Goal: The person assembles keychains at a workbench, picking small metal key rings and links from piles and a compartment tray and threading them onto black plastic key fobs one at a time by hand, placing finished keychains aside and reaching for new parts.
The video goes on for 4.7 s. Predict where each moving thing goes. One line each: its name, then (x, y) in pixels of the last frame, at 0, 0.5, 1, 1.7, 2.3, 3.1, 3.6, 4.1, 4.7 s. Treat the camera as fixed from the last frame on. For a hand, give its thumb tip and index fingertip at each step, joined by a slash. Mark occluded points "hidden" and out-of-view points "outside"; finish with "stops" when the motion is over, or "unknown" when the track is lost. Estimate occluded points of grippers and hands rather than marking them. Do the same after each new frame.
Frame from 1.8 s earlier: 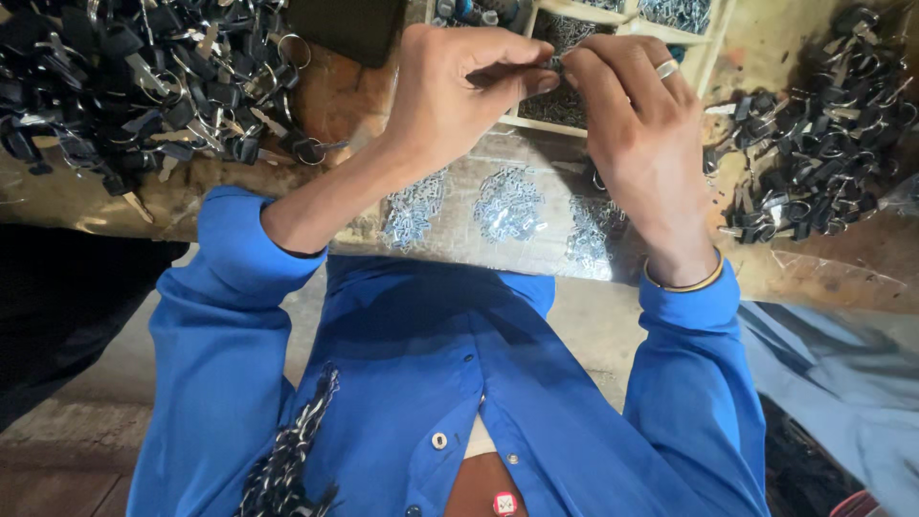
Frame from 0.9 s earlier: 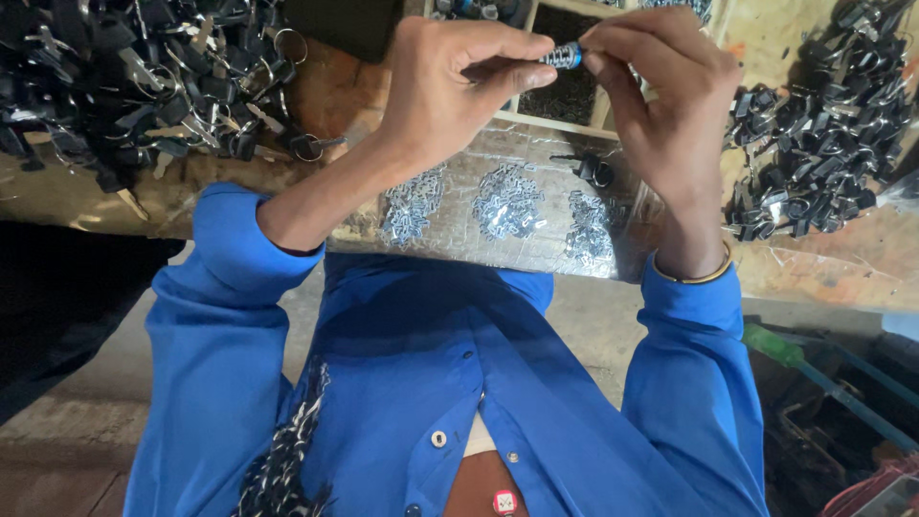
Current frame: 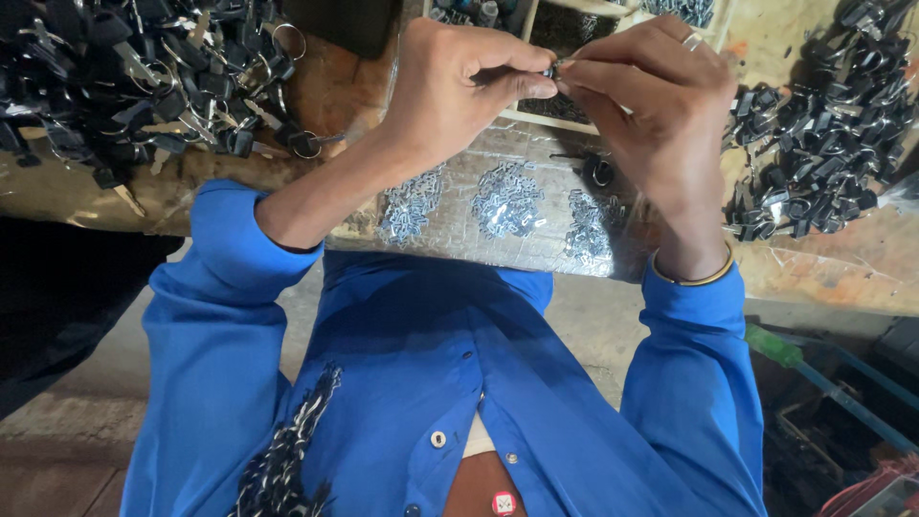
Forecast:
small metal lock cylinder with blue end: (554, 70) (551, 70) (556, 74) (553, 71) (557, 67) (552, 66) (563, 60) (560, 59) (560, 52)
left hand: (549, 82)/(548, 55) (548, 81)/(547, 57) (552, 85)/(551, 56) (551, 84)/(547, 52) (547, 75)/(554, 46) (544, 78)/(543, 58) (543, 72)/(546, 48) stops
right hand: (575, 84)/(576, 74) (577, 85)/(574, 74) (590, 76)/(585, 66) (572, 88)/(573, 72) (584, 64)/(584, 47) (558, 80)/(572, 55) (594, 65)/(591, 45) (575, 62)/(578, 48) (574, 74)/(585, 59)

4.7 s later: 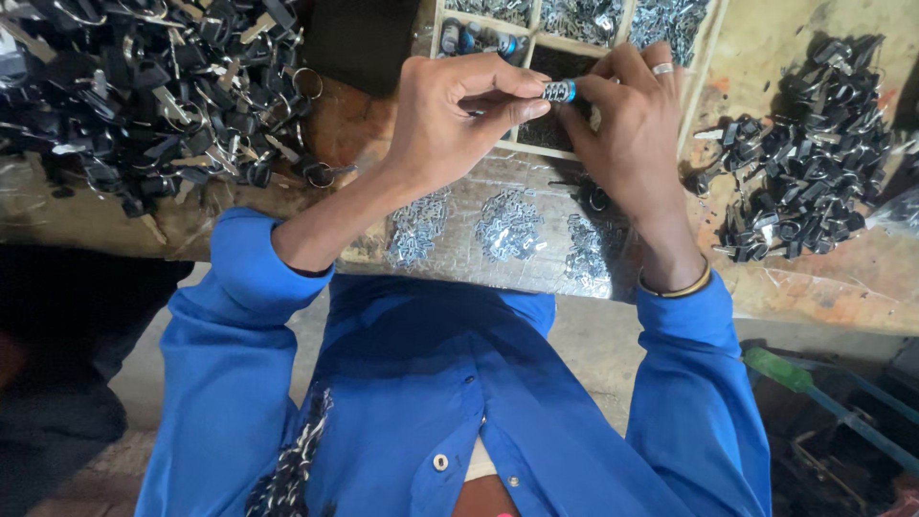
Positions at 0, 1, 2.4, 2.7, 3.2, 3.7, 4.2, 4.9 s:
small metal lock cylinder with blue end: (557, 90) (565, 100) (543, 143) (454, 271) (454, 309) (454, 299) (448, 298) (441, 305)
left hand: (538, 103)/(538, 86) (546, 111)/(546, 94) (514, 156)/(511, 138) (445, 282)/(434, 266) (447, 321)/(443, 304) (450, 314)/(444, 297) (438, 314)/(433, 299) (431, 320)/(427, 305)
right hand: (570, 109)/(581, 95) (590, 90)/(591, 75) (567, 257)/(590, 255) (509, 318)/(526, 292) (513, 315)/(518, 314) (487, 311)/(491, 308) (453, 314)/(462, 307) (471, 314)/(473, 310)

